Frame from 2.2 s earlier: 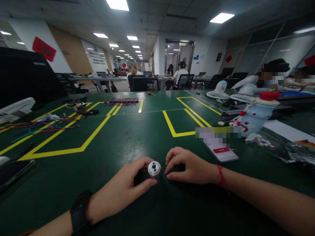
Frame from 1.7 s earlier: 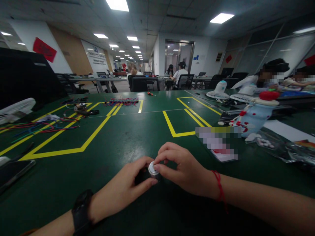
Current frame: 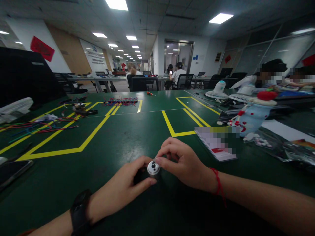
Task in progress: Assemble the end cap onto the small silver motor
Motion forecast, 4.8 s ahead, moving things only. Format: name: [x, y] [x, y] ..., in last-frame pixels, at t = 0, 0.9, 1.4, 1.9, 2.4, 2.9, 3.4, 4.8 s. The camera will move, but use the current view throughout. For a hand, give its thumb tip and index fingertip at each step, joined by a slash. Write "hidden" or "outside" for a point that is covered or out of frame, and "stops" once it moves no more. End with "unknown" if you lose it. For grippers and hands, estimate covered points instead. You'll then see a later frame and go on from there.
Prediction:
small dark metal end cap: [154, 161] [168, 175] [159, 161] [154, 165] [154, 166] [154, 166] [159, 160] [153, 163]
right hand: [158, 160]/[158, 160] [172, 149]/[172, 152] [162, 166]/[160, 162] [159, 166]/[153, 160] [170, 149]/[169, 150] [165, 160]/[162, 160] [163, 163]/[161, 161] [157, 167]/[153, 162]

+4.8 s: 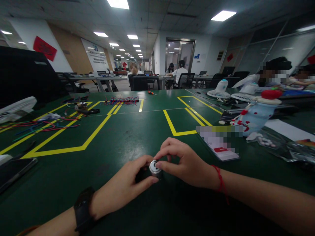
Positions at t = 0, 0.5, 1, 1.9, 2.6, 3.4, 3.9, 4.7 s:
small dark metal end cap: [156, 162] [156, 164] [156, 164] [169, 173] [170, 174] [156, 165] stops
right hand: [159, 165]/[156, 161] [171, 143]/[169, 146] [169, 150]/[167, 150] [174, 176]/[167, 172] [174, 176]/[170, 171] [163, 169]/[153, 162] [176, 137]/[173, 143] [160, 162]/[157, 158]

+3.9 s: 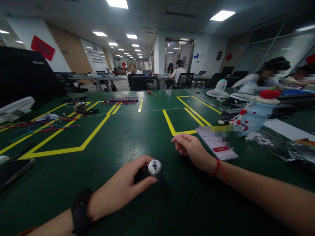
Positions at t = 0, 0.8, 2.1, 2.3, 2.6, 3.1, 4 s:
small dark metal end cap: [155, 165] [155, 165] [155, 165] [166, 170] [154, 165] stops
right hand: [175, 137]/[171, 143] [159, 162]/[155, 158] [175, 161]/[170, 156] [169, 173]/[167, 167] [155, 168]/[153, 164] [173, 142]/[173, 147] [172, 144]/[172, 148]

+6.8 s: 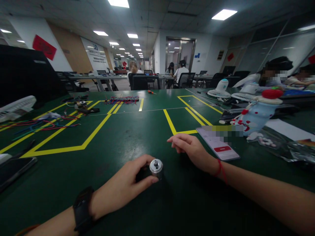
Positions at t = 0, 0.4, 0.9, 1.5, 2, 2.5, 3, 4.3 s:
small dark metal end cap: [156, 164] [156, 164] [156, 164] [167, 173] [171, 173] [159, 159] [156, 164] [160, 153]
right hand: [174, 141]/[168, 143] [175, 139]/[172, 146] [166, 151]/[163, 150] [172, 177]/[169, 174] [179, 139]/[178, 143] [162, 163]/[159, 159] [173, 144]/[167, 138] [163, 158]/[162, 156]

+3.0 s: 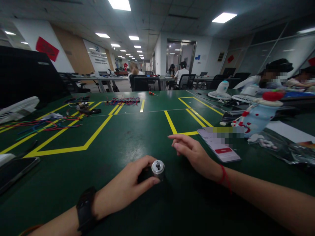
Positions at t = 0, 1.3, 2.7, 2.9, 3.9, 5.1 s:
small dark metal end cap: [158, 165] [162, 155] [173, 177] [163, 159] [158, 165] [158, 165]
right hand: [175, 145]/[168, 140] [166, 159]/[164, 158] [176, 182]/[173, 175] [165, 163]/[164, 160] [180, 136]/[175, 138] [178, 137]/[175, 140]

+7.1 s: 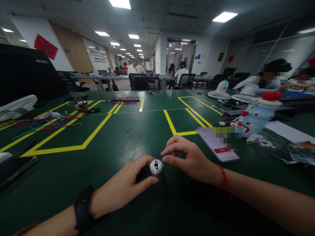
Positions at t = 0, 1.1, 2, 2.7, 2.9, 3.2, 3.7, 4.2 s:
small dark metal end cap: [162, 157] [156, 161] [156, 164] [171, 165] [171, 173] [174, 173] [155, 164] [173, 173]
right hand: [164, 162]/[162, 159] [161, 159]/[158, 157] [170, 152]/[169, 154] [173, 167]/[169, 166] [176, 177]/[171, 175] [177, 173]/[170, 170] [158, 168]/[153, 165] [176, 177]/[172, 167]

